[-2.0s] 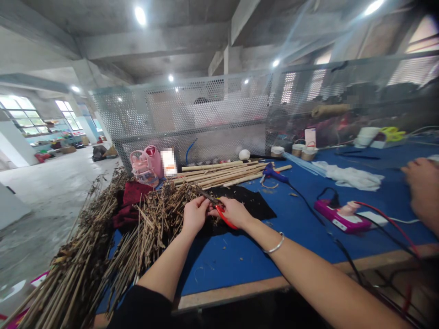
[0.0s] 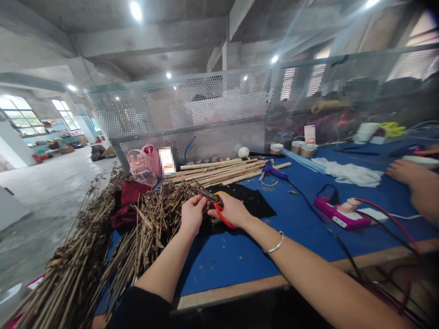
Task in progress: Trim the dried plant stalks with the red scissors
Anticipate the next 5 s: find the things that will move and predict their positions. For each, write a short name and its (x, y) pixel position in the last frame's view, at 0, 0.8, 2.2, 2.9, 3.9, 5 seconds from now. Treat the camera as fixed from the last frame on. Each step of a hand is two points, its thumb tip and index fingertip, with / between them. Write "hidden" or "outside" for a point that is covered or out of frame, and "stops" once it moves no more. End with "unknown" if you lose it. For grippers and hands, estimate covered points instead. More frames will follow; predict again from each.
left hand: (208, 197)/(209, 196) (213, 201)/(216, 201) (210, 200)/(213, 202) stops

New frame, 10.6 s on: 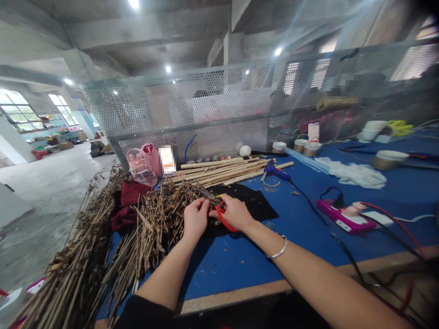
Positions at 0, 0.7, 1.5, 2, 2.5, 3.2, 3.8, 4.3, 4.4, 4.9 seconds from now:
left hand: (209, 201)/(212, 203) (208, 202)/(212, 206) (205, 201)/(209, 207) (206, 199)/(210, 204) (206, 199)/(210, 206) (204, 199)/(208, 201) (204, 199)/(208, 206) (203, 199)/(207, 206) (202, 199)/(206, 205) (200, 199)/(198, 206)

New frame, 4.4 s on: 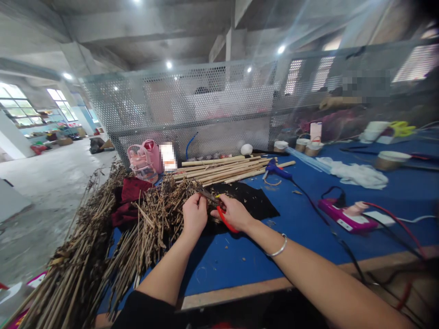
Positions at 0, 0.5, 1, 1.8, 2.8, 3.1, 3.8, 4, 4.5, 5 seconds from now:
red-handled scissors: (219, 206) (223, 202) (228, 195) (228, 199) (228, 202) (228, 199) (227, 200) stops
dried plant stalk: hidden hidden hidden (215, 201) (203, 194) (216, 217) (225, 226) (225, 225) stops
left hand: (203, 196)/(207, 203) (201, 197)/(199, 203) (197, 202)/(194, 207) (215, 198)/(214, 203) (199, 188)/(201, 187) (210, 194)/(210, 193) (222, 202)/(222, 201) stops
right hand: (212, 212)/(219, 207) (216, 206)/(222, 204) (221, 199)/(227, 201) (217, 205)/(221, 202) (218, 212)/(222, 208) (219, 207)/(222, 202) (220, 206)/(222, 206) (218, 207)/(221, 207) (216, 210)/(220, 206) (216, 211)/(222, 205)

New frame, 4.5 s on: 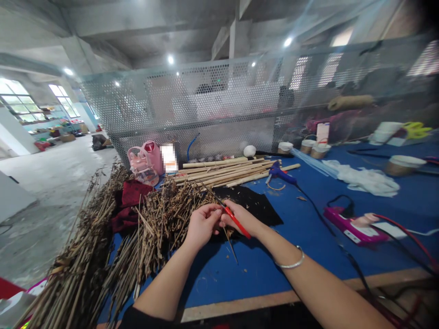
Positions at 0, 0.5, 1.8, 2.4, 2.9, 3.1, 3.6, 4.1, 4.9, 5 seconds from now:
dried plant stalk: (226, 233) (225, 232) (222, 227) (222, 228) (221, 227) (221, 227) (220, 226) stops

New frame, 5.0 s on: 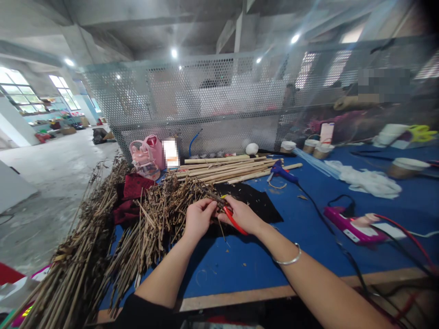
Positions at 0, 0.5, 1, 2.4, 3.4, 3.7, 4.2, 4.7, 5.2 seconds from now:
dried plant stalk: (219, 220) (220, 220) (219, 218) (217, 211) (215, 208) (214, 207) (214, 206) (221, 210) (220, 210)
left hand: (217, 202)/(218, 205) (221, 205)/(222, 208) (219, 204)/(220, 205) (218, 203)/(219, 204) (215, 201)/(217, 203) (214, 200)/(216, 202) (215, 201)/(216, 205) (224, 210)/(226, 213) (222, 211)/(225, 214)
right hand: (218, 217)/(223, 209) (219, 211)/(225, 208) (217, 214)/(223, 208) (216, 216)/(222, 207) (217, 215)/(223, 210) (217, 214)/(224, 211) (217, 218)/(223, 208) (220, 207)/(227, 207) (220, 207)/(228, 208)

